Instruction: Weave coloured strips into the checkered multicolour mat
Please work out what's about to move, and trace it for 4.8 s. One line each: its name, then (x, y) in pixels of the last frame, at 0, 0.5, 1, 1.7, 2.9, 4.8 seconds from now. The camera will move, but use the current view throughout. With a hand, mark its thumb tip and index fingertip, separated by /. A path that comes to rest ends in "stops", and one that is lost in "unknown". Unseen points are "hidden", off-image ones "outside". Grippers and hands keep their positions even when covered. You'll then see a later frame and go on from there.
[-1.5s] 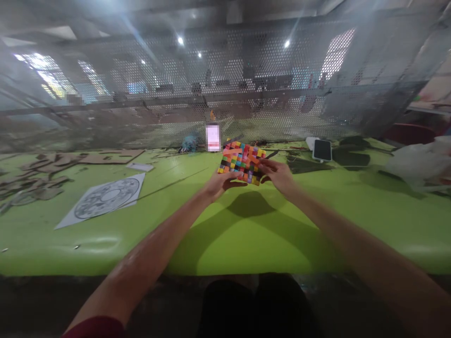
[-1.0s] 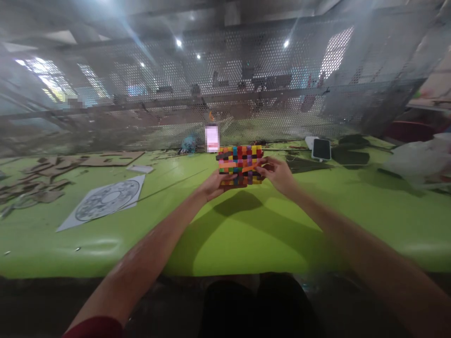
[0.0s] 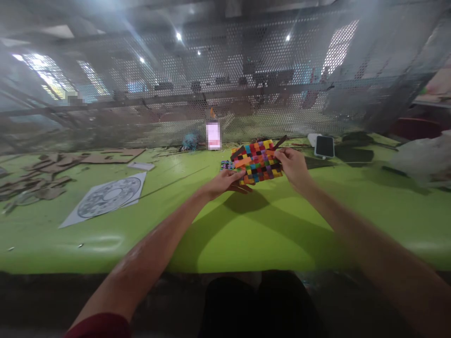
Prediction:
checkered multicolour woven mat: (256, 162) (254, 162) (249, 164) (246, 163) stops
left hand: (248, 172)/(250, 180) (247, 173)/(249, 180) (245, 168)/(247, 167) (242, 168)/(241, 166) (240, 173)/(235, 169) unknown
right hand: (273, 152)/(274, 159) (269, 153)/(272, 158) (264, 155)/(267, 159) (265, 152)/(266, 157) (257, 164)/(264, 167) (257, 163)/(263, 165)

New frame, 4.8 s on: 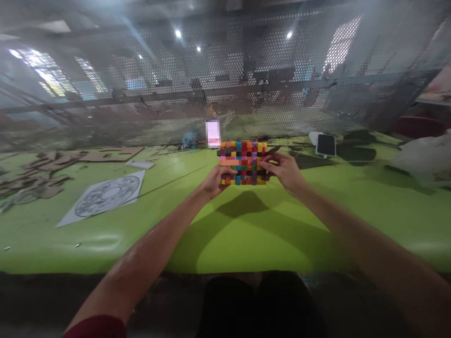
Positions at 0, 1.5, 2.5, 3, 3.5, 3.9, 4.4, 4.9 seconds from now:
checkered multicolour woven mat: (243, 163) hidden (247, 167) (246, 169) (247, 171) stops

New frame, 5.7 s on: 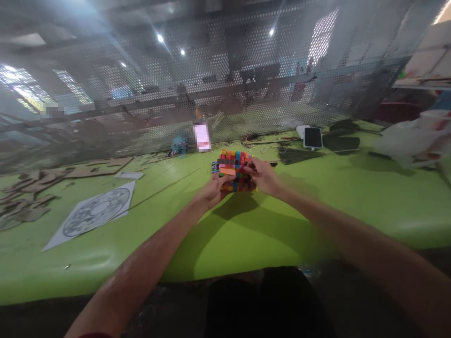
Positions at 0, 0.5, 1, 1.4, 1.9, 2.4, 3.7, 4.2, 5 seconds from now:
checkered multicolour woven mat: (237, 171) (237, 170) (236, 171) (235, 171) (235, 171) (235, 170) (234, 171) (229, 165) (233, 165)
left hand: (236, 177)/(232, 173) (239, 175)/(235, 170) (243, 175)/(237, 170) (245, 176)/(238, 171) (245, 175)/(240, 168) (242, 174)/(240, 169) (242, 171)/(238, 168) (228, 163)/(223, 164) (234, 164)/(229, 165)
right hand: (243, 167)/(251, 171) (243, 166)/(252, 170) (244, 168)/(251, 172) (242, 169)/(250, 173) (240, 168)/(250, 172) (242, 166)/(249, 171) (241, 173)/(244, 168) (245, 178)/(252, 183) (247, 165)/(249, 164)

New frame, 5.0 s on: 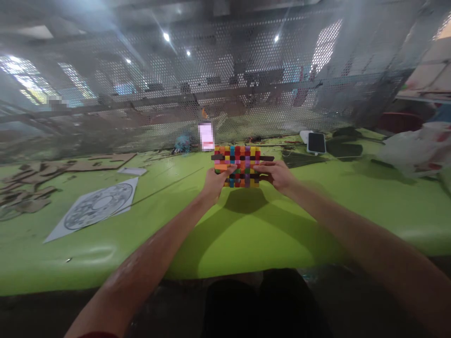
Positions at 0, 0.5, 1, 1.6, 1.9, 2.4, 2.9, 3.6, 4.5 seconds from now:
checkered multicolour woven mat: (237, 166) (238, 166) (240, 167) (259, 165) (254, 179) (230, 157) (235, 161) (231, 159) (230, 156)
left hand: (239, 165)/(233, 166) (241, 164)/(235, 165) (240, 168)/(237, 166) (230, 168)/(229, 164) (252, 187)/(251, 184) (238, 164)/(233, 164) (246, 170)/(240, 161) (241, 166)/(234, 160) (241, 165)/(231, 156)
right hand: (252, 167)/(253, 166) (249, 167)/(252, 164) (252, 166)/(257, 166) (265, 152)/(268, 150) (254, 162)/(257, 157) (251, 171)/(252, 168) (246, 166)/(252, 172) (247, 163)/(263, 168) (253, 157)/(257, 164)

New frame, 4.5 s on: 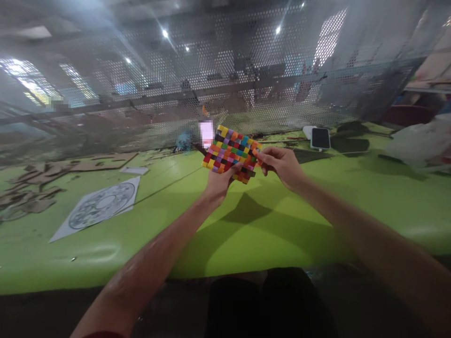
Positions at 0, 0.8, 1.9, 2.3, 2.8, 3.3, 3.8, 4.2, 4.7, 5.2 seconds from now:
left hand: (243, 162)/(232, 153) (245, 165)/(235, 155) (245, 166)/(237, 156) (245, 166)/(238, 159) (248, 168)/(241, 159) (244, 163)/(237, 158) (240, 163)/(237, 160) (238, 161)/(233, 157) stops
right hand: (255, 154)/(260, 162) (248, 165)/(261, 171) (252, 162)/(259, 169) (254, 162)/(258, 167) (254, 162)/(257, 168) (249, 166)/(255, 172) (247, 166)/(253, 171) stops

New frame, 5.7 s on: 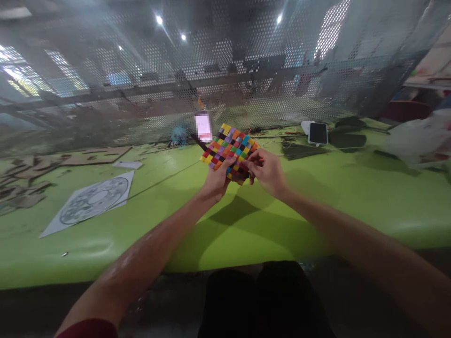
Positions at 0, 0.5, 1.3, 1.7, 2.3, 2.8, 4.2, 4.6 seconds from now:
right hand: (237, 159)/(250, 164) (239, 162)/(249, 164) (238, 163)/(248, 165) (239, 159)/(250, 165) (239, 160)/(249, 167) (241, 158)/(251, 166) (245, 163)/(245, 163) (247, 163)/(249, 164)

